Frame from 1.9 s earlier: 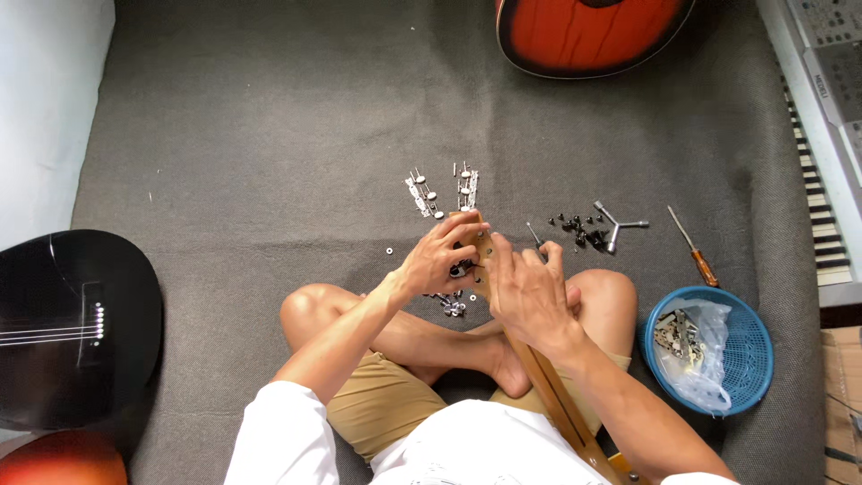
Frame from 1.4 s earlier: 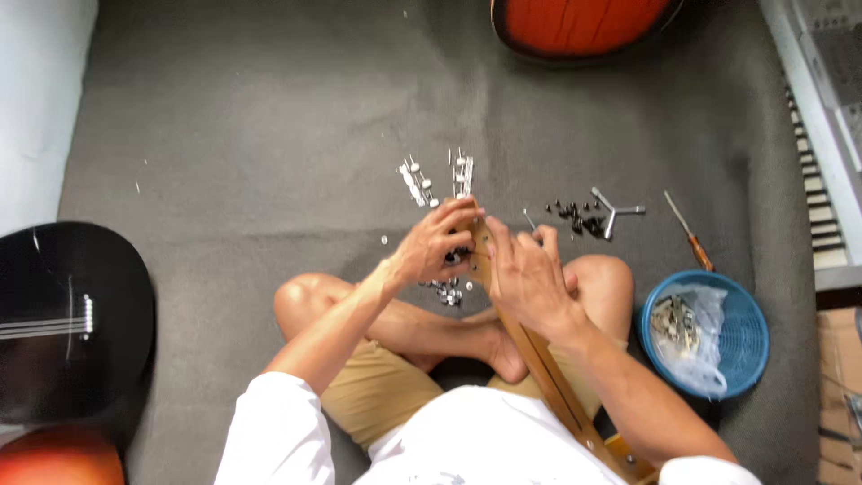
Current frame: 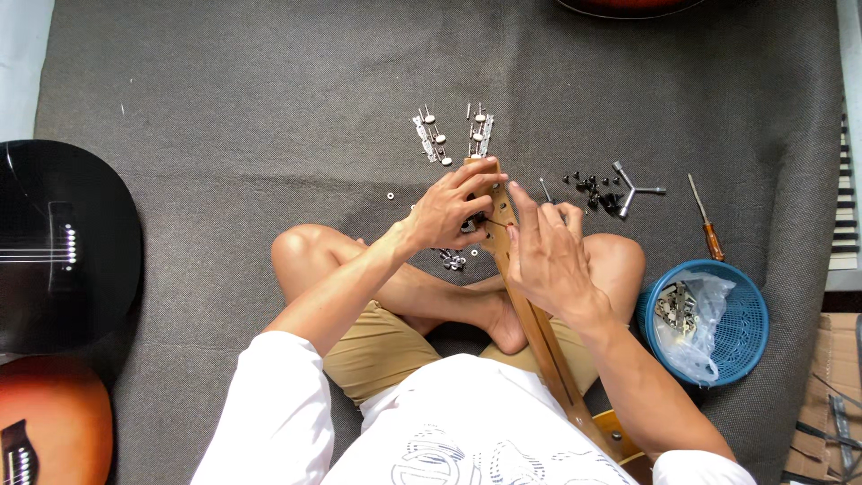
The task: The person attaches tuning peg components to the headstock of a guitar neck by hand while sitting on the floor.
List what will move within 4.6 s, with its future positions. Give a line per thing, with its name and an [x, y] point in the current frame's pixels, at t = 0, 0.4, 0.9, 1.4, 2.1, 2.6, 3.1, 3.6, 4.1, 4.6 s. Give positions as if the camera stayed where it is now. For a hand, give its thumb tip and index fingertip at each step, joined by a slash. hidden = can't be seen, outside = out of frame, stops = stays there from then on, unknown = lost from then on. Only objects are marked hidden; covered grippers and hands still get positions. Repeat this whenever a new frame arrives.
small red-handled screwdriver: [505, 225] [508, 225] [499, 225] [501, 226] [501, 228] [502, 233] [502, 231] [505, 234] [574, 232] [514, 226]
right hand: [512, 227]/[510, 183] [513, 226]/[513, 182] [499, 224]/[512, 178] [511, 223]/[515, 185] [514, 225]/[517, 187] [517, 230]/[511, 197] [510, 235]/[511, 195] [514, 238]/[504, 205] [540, 245]/[542, 237] [499, 226]/[495, 217]

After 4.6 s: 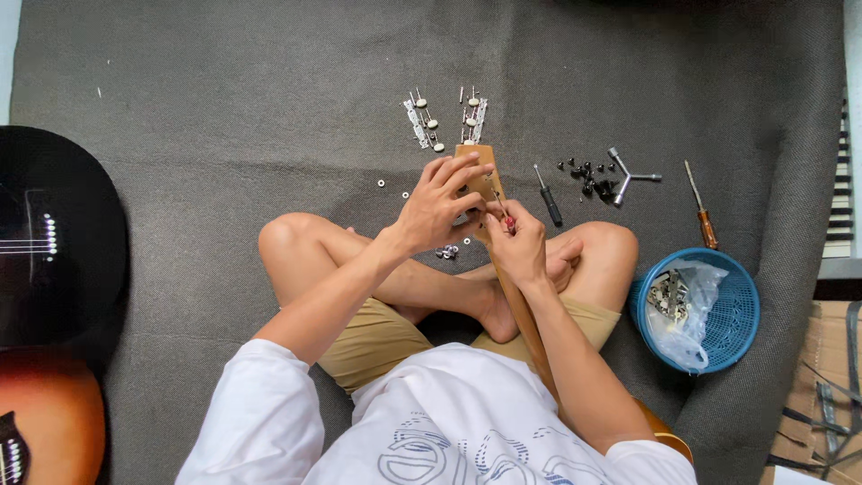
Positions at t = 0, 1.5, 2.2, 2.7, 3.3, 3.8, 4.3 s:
small red-handled screwdriver: [506, 218] [492, 251] [499, 267] [504, 254] [538, 253] [538, 264] [546, 266]
chrome tuning peg: [463, 217] [471, 225] [477, 241] [483, 241] [486, 234] [487, 244] [489, 254]
left hand: [484, 213]/[479, 207] [469, 226]/[470, 219] [477, 249]/[477, 243] [483, 255]/[486, 244] [485, 247]/[480, 220] [487, 246]/[485, 231] [488, 255]/[488, 242]
right hand: [491, 218]/[487, 209] [473, 229]/[471, 217] [483, 253]/[480, 247] [495, 255]/[491, 251] [498, 238]/[498, 231] [497, 245]/[495, 241] [497, 259]/[497, 251]

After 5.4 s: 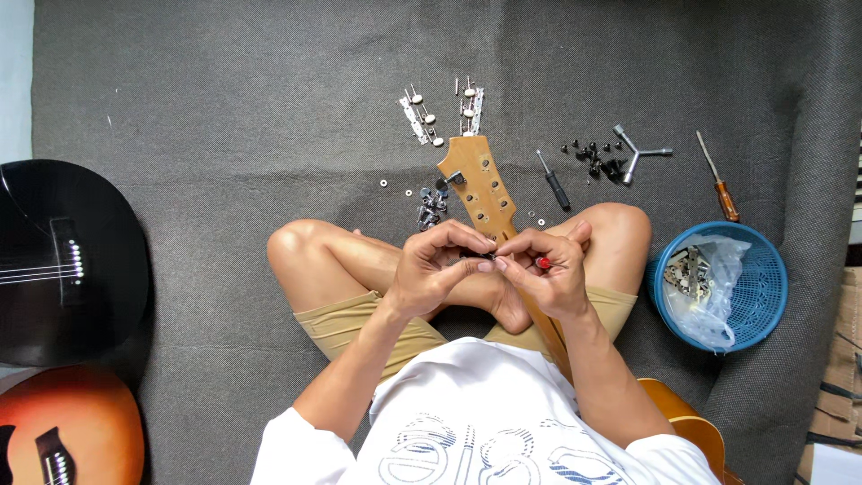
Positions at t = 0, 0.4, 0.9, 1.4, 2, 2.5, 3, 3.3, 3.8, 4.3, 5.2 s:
wooden acoustic guitar: [543, 323] [543, 323] [543, 323] [543, 323] [543, 323] [543, 323] [543, 323] [541, 309] [541, 309] [540, 309] [531, 309]
small red-handled screwdriver: [541, 263] [540, 263] [538, 255] [540, 250] [553, 246] [632, 134] [617, 125] [518, 181] [471, 196] [461, 196] [449, 199]
chrome tuning peg: [482, 255] [480, 253] [481, 248] [503, 239] [526, 237] [480, 238] hidden hidden hidden hidden hidden
chrome tuning peg: [453, 179] [453, 179] [453, 179] [453, 179] [453, 179] [453, 179] [453, 179] [454, 185] [456, 186] [456, 186] [437, 192]
left hand: [490, 262]/[483, 248] [491, 263]/[485, 246] [485, 253]/[484, 237] [511, 249]/[512, 226] [536, 248]/[541, 209] [474, 230]/[473, 206] [442, 209]/[431, 187] [464, 196]/[444, 165] [470, 192]/[461, 179] [469, 192]/[461, 181] [452, 187]/[453, 193]
right hand: [496, 261]/[496, 255] [496, 260]/[496, 256] [497, 251]/[495, 244] [518, 242]/[513, 246] [534, 247]/[529, 247] [635, 146]/[632, 145] [621, 141]/[613, 140] [529, 185]/[522, 175] [481, 202]/[479, 198] [474, 203]/[469, 203] [450, 182]/[459, 172]

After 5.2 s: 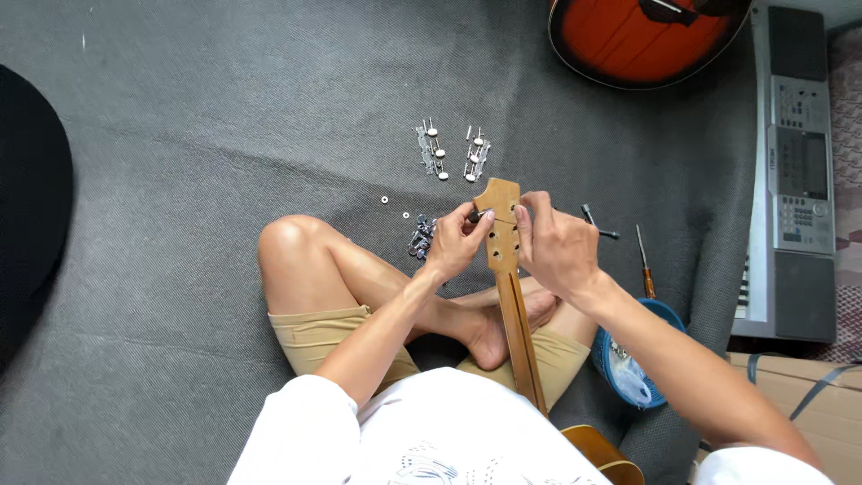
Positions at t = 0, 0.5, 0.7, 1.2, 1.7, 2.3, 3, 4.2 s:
left hand: [495, 215]/[491, 220] [489, 223]/[466, 190] [498, 223]/[489, 204] [496, 224]/[488, 215] [495, 224]/[489, 215] [494, 224]/[489, 210] [491, 226]/[487, 216] [494, 225]/[491, 218]
right hand: [521, 209]/[526, 202] [519, 224]/[533, 218] [522, 228]/[526, 230] [519, 222]/[513, 232] [520, 219]/[538, 243] [515, 232]/[521, 232] [526, 233]/[537, 232] [534, 232]/[530, 214]

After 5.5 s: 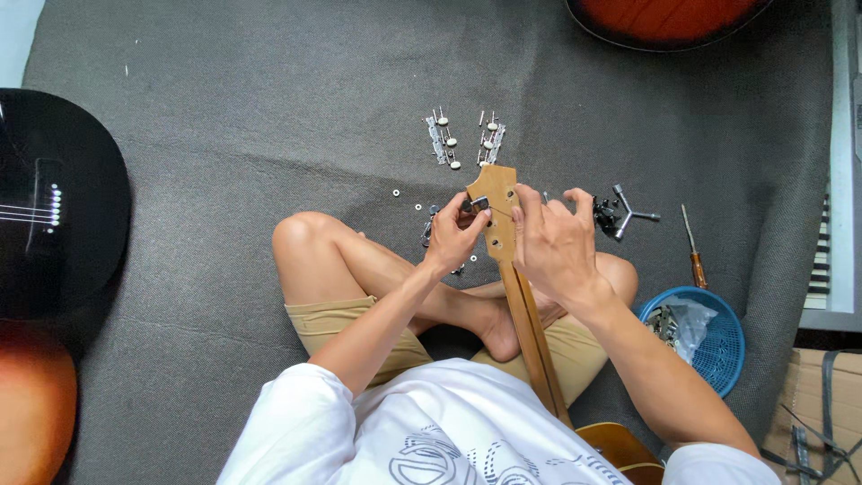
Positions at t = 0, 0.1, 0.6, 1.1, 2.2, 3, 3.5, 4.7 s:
wooden acoustic guitar: [531, 337] [530, 339] [534, 338] [537, 339] [543, 347] [551, 353] [550, 363] [546, 355]

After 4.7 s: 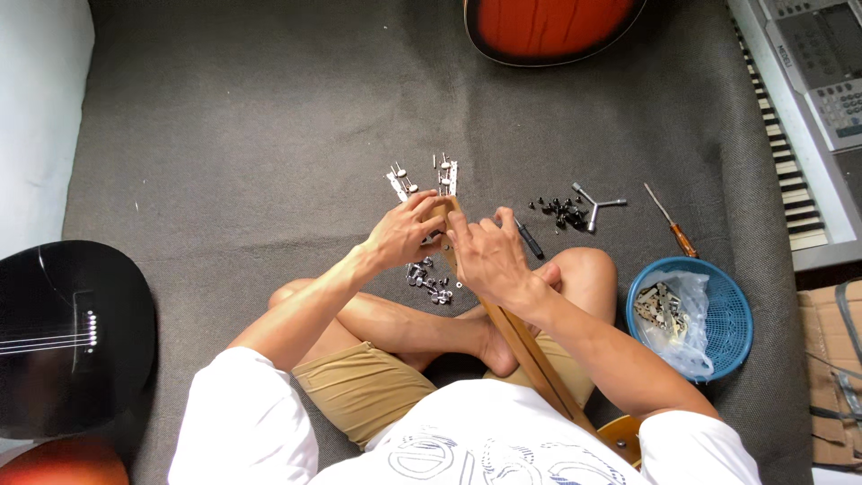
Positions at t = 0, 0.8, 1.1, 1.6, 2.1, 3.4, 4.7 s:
wooden acoustic guitar: [528, 356] [524, 347] [521, 346] [518, 347] [513, 341] [518, 345] [515, 334]

